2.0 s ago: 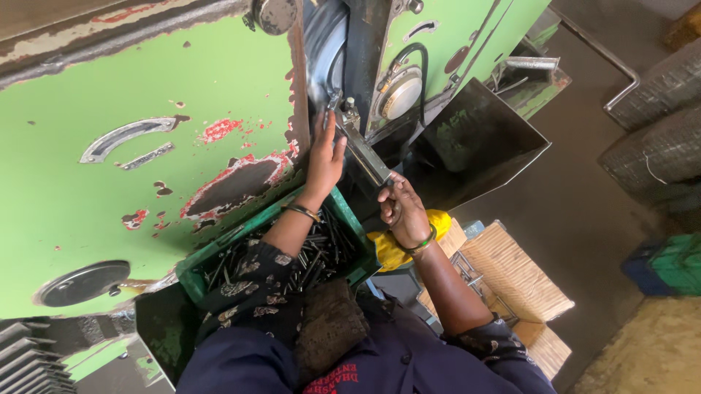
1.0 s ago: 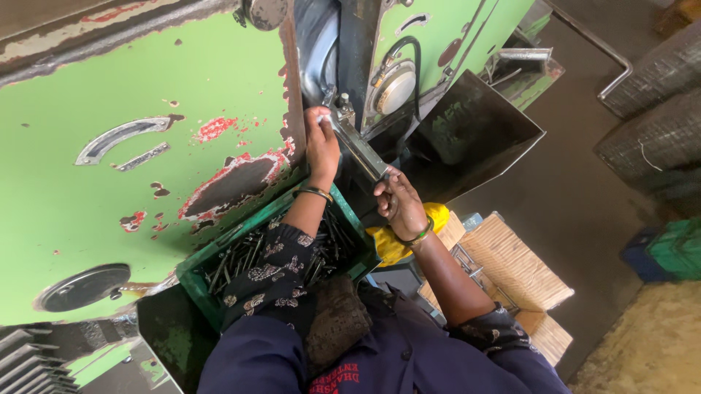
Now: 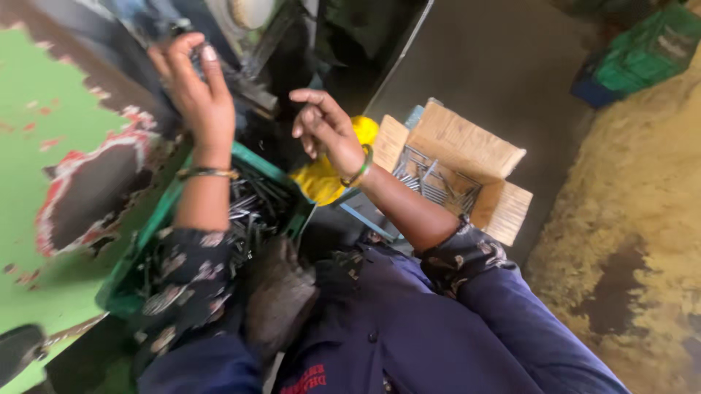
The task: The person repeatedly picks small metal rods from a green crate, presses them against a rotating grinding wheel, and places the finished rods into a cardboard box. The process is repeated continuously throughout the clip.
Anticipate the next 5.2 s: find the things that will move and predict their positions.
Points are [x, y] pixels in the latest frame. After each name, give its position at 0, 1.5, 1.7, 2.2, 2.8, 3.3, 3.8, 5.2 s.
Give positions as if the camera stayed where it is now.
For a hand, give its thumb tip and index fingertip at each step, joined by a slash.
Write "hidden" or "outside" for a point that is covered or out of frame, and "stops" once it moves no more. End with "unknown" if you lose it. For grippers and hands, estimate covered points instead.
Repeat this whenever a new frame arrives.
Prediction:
bunch of small metal rods: [422, 178] [422, 178] [422, 178] [416, 166] [421, 172] [430, 166] [436, 159] [431, 163]
left hand: [209, 47]/[198, 37] [389, 137]/[401, 127] [335, 137]/[343, 127] [281, 133]/[291, 117] [257, 128]/[264, 116] [252, 129]/[264, 119] [259, 125]/[268, 115] [252, 127]/[261, 117]
right hand: [309, 114]/[295, 95] [409, 199]/[388, 169] [410, 198]/[389, 165] [399, 186]/[385, 168] [409, 180]/[408, 165] [421, 164]/[417, 160] [422, 167]/[420, 162] [414, 173]/[426, 158]

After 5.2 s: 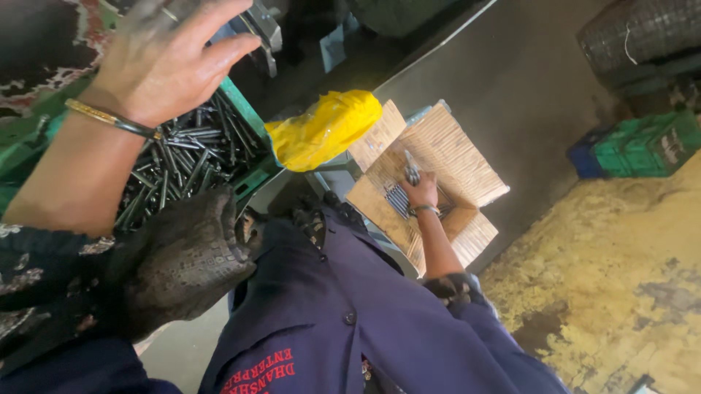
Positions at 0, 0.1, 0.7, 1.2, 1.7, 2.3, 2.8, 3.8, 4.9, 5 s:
bunch of small metal rods: [412, 173] [419, 175] [435, 177] [452, 185] [302, 72] [286, 62] [298, 56] [288, 60] stops
left hand: [226, 52]/[242, 45] [229, 52]/[241, 44] [211, 46]/[224, 39] outside outside outside outside outside outside outside
right hand: [394, 173]/[410, 164] [398, 173]/[407, 172] [426, 152]/[424, 158] [452, 163]/[446, 155] [316, 38]/[312, 28] [298, 34]/[296, 31] [310, 33]/[307, 12] [304, 41]/[301, 42] [306, 38]/[306, 43] [303, 44]/[301, 44]

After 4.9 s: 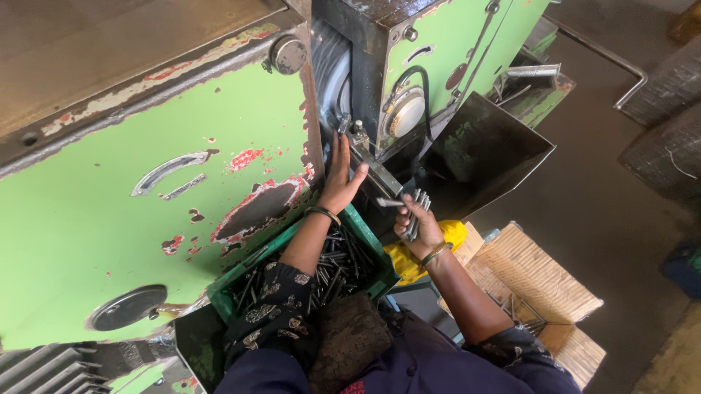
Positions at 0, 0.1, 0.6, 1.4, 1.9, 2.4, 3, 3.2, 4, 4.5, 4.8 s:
bunch of small metal rods: [415, 213] [414, 215] [416, 211] [417, 211] [422, 208] [419, 208] [414, 208] [413, 209] [394, 229] [412, 211] [414, 210]
left hand: [370, 167]/[342, 131] [377, 178]/[342, 131] [365, 160]/[342, 129] [369, 169]/[342, 133] [368, 167]/[341, 135] [371, 169]/[341, 134] [385, 194]/[340, 134] [387, 196]/[340, 134] [379, 178]/[340, 133] [385, 195]/[339, 134] [384, 195]/[339, 134]
right hand: [409, 199]/[408, 201] [408, 202]/[405, 202] [415, 197]/[410, 191] [415, 192]/[414, 187] [421, 191]/[418, 186] [414, 204]/[411, 181] [408, 202]/[403, 205] [408, 205]/[402, 198] [384, 233]/[384, 206] [408, 199]/[403, 206] [416, 195]/[403, 204]

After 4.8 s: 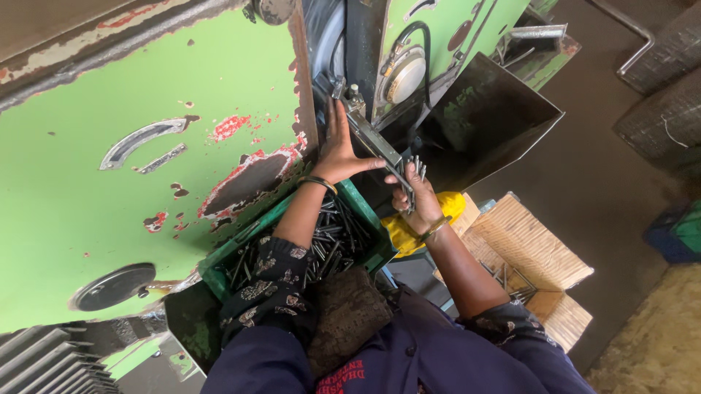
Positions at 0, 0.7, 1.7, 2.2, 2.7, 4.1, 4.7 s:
left hand: [381, 165]/[333, 99] [376, 153]/[336, 97] [379, 156]/[334, 97] [379, 158]/[335, 99] [367, 139]/[336, 100] [379, 152]/[335, 96] [368, 133]/[336, 93]
right hand: [415, 165]/[401, 175] [421, 164]/[412, 164] [413, 166]/[403, 174] [421, 163]/[415, 160] [426, 162]/[416, 156] [422, 159]/[411, 157] [412, 175]/[401, 158]

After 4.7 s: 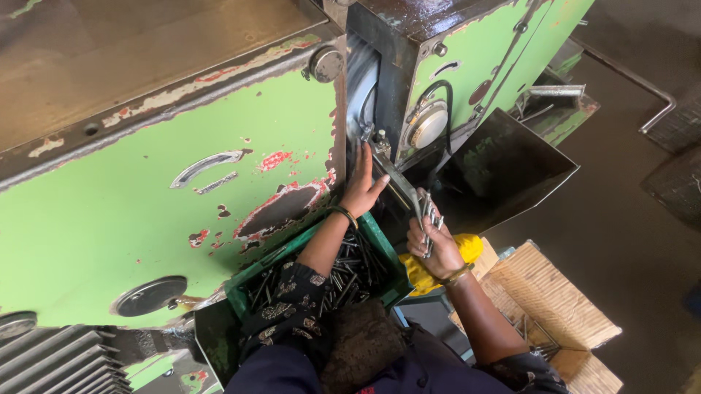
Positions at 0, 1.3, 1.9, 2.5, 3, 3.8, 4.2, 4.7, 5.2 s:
left hand: [391, 175]/[364, 139] [398, 194]/[362, 143] [389, 179]/[363, 142] [394, 186]/[363, 143] [401, 203]/[362, 144] [387, 179]/[364, 145] [399, 198]/[362, 144] [384, 173]/[365, 143] [399, 197]/[363, 143]
right hand: [431, 218]/[421, 201] [429, 210]/[420, 196] [432, 209]/[425, 216] [431, 210]/[426, 206] [441, 208]/[431, 203] [429, 218]/[419, 194] [430, 213]/[418, 196] [430, 214]/[432, 196] [447, 206]/[437, 199]

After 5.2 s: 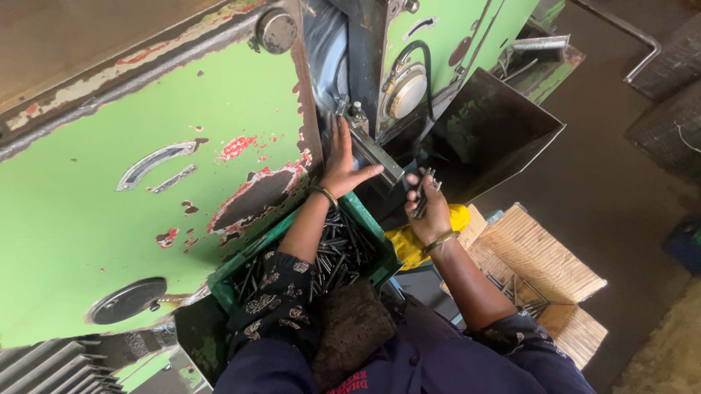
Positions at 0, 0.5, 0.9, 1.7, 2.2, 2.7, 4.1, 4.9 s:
bunch of small metal rods: [424, 192] [420, 194] [412, 192] [420, 193] [423, 196] [414, 192] [418, 191] [406, 193]
left hand: [382, 170]/[339, 115] [372, 154]/[341, 116] [375, 158]/[339, 116] [380, 164]/[339, 115] [376, 160]/[340, 117] [371, 153]/[340, 116] [376, 161]/[340, 117] [385, 175]/[338, 117]
right hand: [431, 174]/[421, 168] [424, 176]/[416, 171] [411, 189]/[401, 166] [419, 182]/[420, 170] [430, 175]/[422, 173] [417, 189]/[406, 163] [425, 177]/[418, 172] [417, 181]/[400, 168]

